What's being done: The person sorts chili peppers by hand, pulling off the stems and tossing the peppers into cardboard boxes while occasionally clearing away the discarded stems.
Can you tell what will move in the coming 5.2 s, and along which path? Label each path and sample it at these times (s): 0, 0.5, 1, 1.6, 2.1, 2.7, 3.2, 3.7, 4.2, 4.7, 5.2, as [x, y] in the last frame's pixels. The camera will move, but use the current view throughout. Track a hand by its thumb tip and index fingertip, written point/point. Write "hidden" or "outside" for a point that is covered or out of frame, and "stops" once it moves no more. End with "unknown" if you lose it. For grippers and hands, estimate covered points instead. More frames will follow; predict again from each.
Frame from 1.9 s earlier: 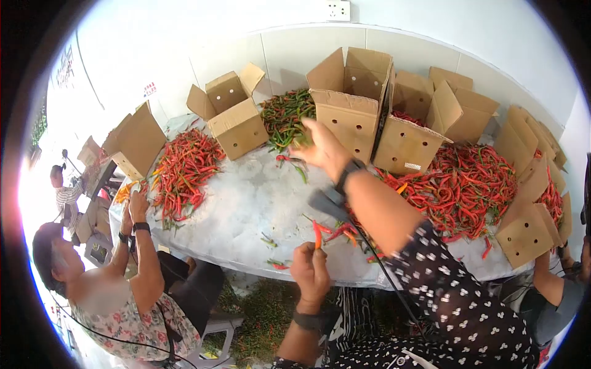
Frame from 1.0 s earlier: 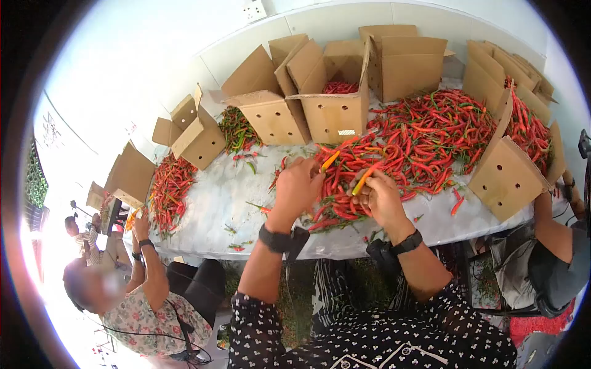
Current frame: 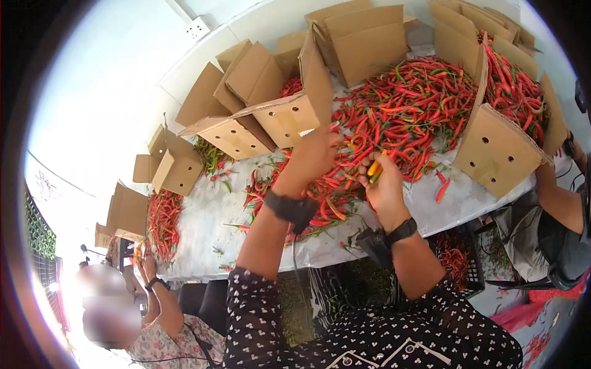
orange-red chili pepper: [376, 173] [379, 171] [381, 163] [378, 158] [404, 157] [404, 158] [401, 163] [393, 165] [387, 171] [380, 173] [367, 172]
yellow-orange chili pepper: [373, 168] [378, 163] [378, 158] [371, 155] [384, 155] [400, 152] [397, 154] [387, 156] [382, 164] [377, 168] [362, 167]
heap of red chili peppers: [319, 184] [319, 184] [319, 184] [319, 184] [319, 184] [343, 174] [318, 185] [305, 189] [315, 190] [313, 190] [301, 189]
left hand: [332, 145]/[336, 138] [338, 155]/[336, 150] [339, 158]/[339, 154] [341, 164]/[335, 156] [350, 135]/[342, 124] [361, 139]/[365, 125] [295, 177]/[302, 157] [264, 182]/[261, 173] [288, 185]/[286, 175] [279, 201]/[287, 189] [315, 181]/[312, 175]
right hand: [376, 153]/[372, 157] [378, 150]/[373, 150] [373, 152]/[371, 153] [361, 153]/[360, 154] [394, 146]/[390, 154] [414, 144]/[405, 149] [410, 144]/[402, 150] [399, 144]/[391, 148] [392, 144]/[387, 153] [381, 146]/[376, 155] [370, 151]/[360, 153]

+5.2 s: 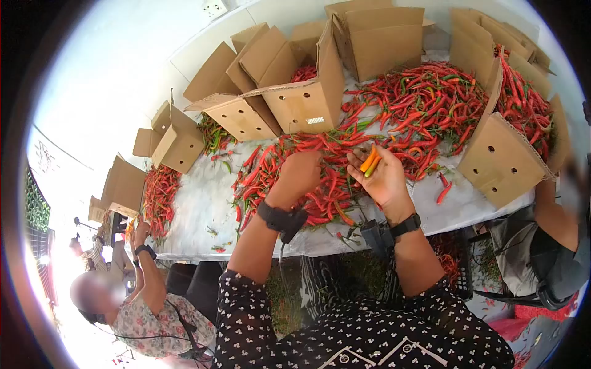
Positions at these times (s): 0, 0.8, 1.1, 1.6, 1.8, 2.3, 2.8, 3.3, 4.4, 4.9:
orange-red chili pepper: [373, 165] outside hidden hidden hidden hidden hidden hidden hidden hidden
yellow-orange chili pepper: [368, 161] outside hidden hidden hidden hidden hidden hidden hidden hidden
small red chili pepper: hidden hidden hidden [296, 229] [303, 230] [301, 233] [325, 201] [332, 200] hidden hidden
left hand: [319, 169]/[316, 163] [292, 226]/[290, 219] [270, 223]/[269, 215] [291, 231]/[289, 227] [299, 232]/[295, 230] [289, 228]/[291, 231] [267, 227]/[267, 218] [282, 205]/[283, 196] [277, 169]/[277, 171] [259, 222]/[249, 212]
right hand: [377, 145]/[368, 146] outside [310, 162]/[304, 164] [302, 236]/[298, 224] [307, 238]/[304, 230] [306, 235]/[304, 238] [332, 198]/[317, 193] [337, 193]/[327, 187] [304, 196]/[307, 182] [299, 177]/[303, 168]

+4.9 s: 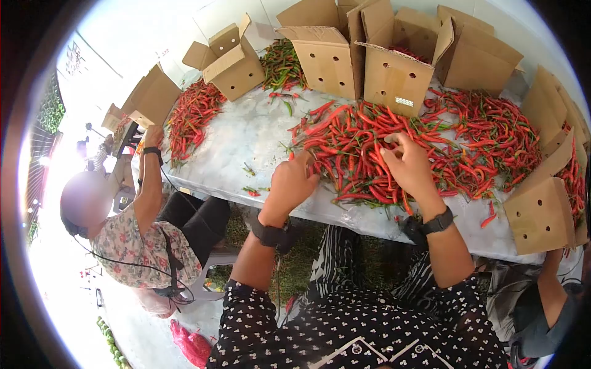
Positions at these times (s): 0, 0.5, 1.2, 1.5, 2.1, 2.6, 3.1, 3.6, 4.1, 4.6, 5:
red chili pepper: hidden hidden hidden hidden hidden [383, 164] [454, 190] hidden hidden hidden hidden
short red chili pepper: hidden hidden hidden hidden hidden hidden hidden hidden [383, 191] [383, 201] [407, 188]
red chili pepper: hidden hidden hidden hidden hidden hidden hidden hidden hidden [318, 136] [306, 138]
left hand: [316, 178]/[307, 163] [292, 158]/[289, 151] [360, 176]/[358, 179] [316, 167]/[315, 164] [336, 178]/[329, 177] [356, 184]/[352, 174] [334, 127]/[341, 114] [349, 123]/[352, 119] [377, 180]/[376, 174] [377, 185]/[370, 185] [291, 153]/[285, 150]
right hand: [386, 149]/[390, 142] [357, 120]/[360, 119] [367, 186]/[366, 179] [373, 180]/[371, 183] [372, 174]/[368, 177] [371, 174]/[370, 175] [446, 191]/[447, 200] [483, 281]/[487, 282] [392, 202]/[397, 193] [381, 215]/[384, 213] [402, 200]/[402, 201]

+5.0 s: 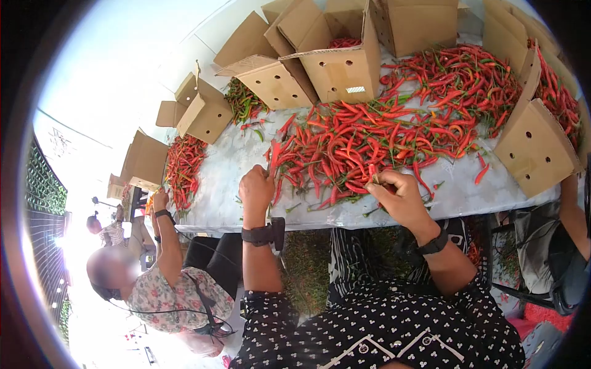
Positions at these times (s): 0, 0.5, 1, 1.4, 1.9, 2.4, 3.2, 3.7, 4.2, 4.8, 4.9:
short red chili pepper: [372, 173] [381, 168] [383, 166] [372, 173] [365, 184] [394, 167] [517, 235] [373, 153] [348, 103] [320, 29] hidden
red chili pepper: [274, 159] [230, 218] hidden hidden hidden hidden hidden hidden hidden hidden hidden
orange-red chili pepper: hidden hidden hidden [318, 179] [358, 187] [392, 180] hidden hidden [360, 123] hidden hidden
left hand: [268, 176]/[262, 175] [222, 230]/[218, 229] [273, 175]/[265, 176] [307, 178]/[310, 171] [355, 180]/[353, 184] [276, 173]/[270, 167] [265, 166]/[265, 161] [275, 144]/[274, 141] [265, 145]/[265, 148] [267, 162]/[268, 165] [266, 161]/[266, 163]
right hand: [371, 187]/[373, 188] [375, 183]/[376, 185] [377, 180]/[378, 180] [368, 188]/[365, 184] [361, 196]/[366, 199] [396, 171]/[392, 174] [517, 232]/[518, 228] [380, 154]/[370, 145] [363, 84]/[339, 94] [314, 12]/[319, 13] [308, 14]/[313, 14]

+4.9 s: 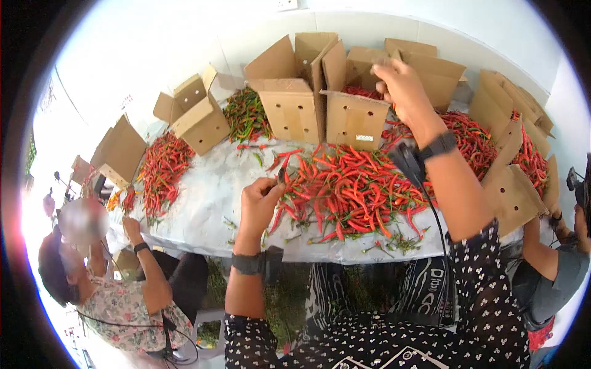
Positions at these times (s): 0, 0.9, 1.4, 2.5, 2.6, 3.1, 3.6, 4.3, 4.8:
dark withered chili pepper: [282, 173] [272, 193] stops
red chili pepper: hidden hidden hidden hidden hidden [345, 216] [362, 215] [376, 199] [383, 196]
left hand: [282, 187]/[280, 189] [326, 173]/[330, 179] [350, 188]/[350, 191] [298, 199]/[298, 189] [286, 190]/[285, 184] [340, 213]/[343, 216] [324, 194]/[322, 191] [291, 180]/[283, 184] [379, 213]/[374, 207]
right hand: [374, 65]/[372, 65] [363, 185]/[362, 188] [367, 188]/[366, 191] [474, 285]/[479, 283] [476, 285]/[481, 281] [355, 223]/[356, 213] [365, 219]/[362, 222] [390, 184]/[368, 190] [391, 187]/[380, 185]

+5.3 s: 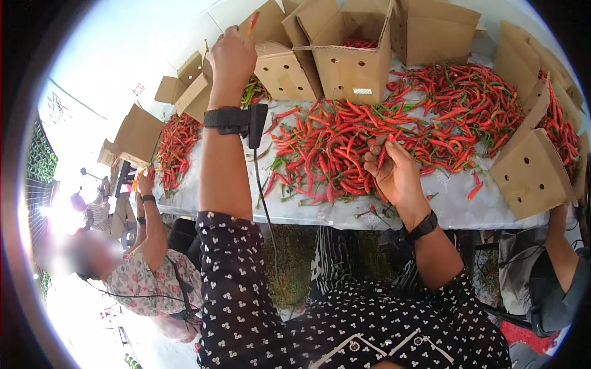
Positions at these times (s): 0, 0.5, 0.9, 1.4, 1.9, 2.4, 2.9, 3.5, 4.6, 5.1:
red chili pepper: [384, 151] [365, 161] [365, 160] [374, 161] [360, 176] [369, 174] [371, 165] [369, 171] [354, 172] [380, 173]
long red chili pepper: hidden hidden [312, 147] [345, 179] [344, 171] [376, 166] [368, 158] [377, 161] [344, 182] [367, 180]
left hand: [247, 32]/[240, 36] [314, 154]/[307, 145] [309, 155]/[309, 150] [335, 185]/[341, 182] [328, 177]/[329, 177] [326, 171]/[314, 171] [338, 184]/[338, 175] [304, 191]/[297, 182] [294, 188]/[293, 186] [297, 184]/[295, 181]
right hand: [391, 143]/[383, 141] [359, 164]/[356, 164] [355, 163]/[352, 162] [359, 161]/[359, 170] [340, 185]/[339, 185] [371, 154]/[364, 163] [352, 167]/[350, 165] [371, 152]/[368, 161] [340, 178]/[341, 182] [360, 175]/[357, 179]

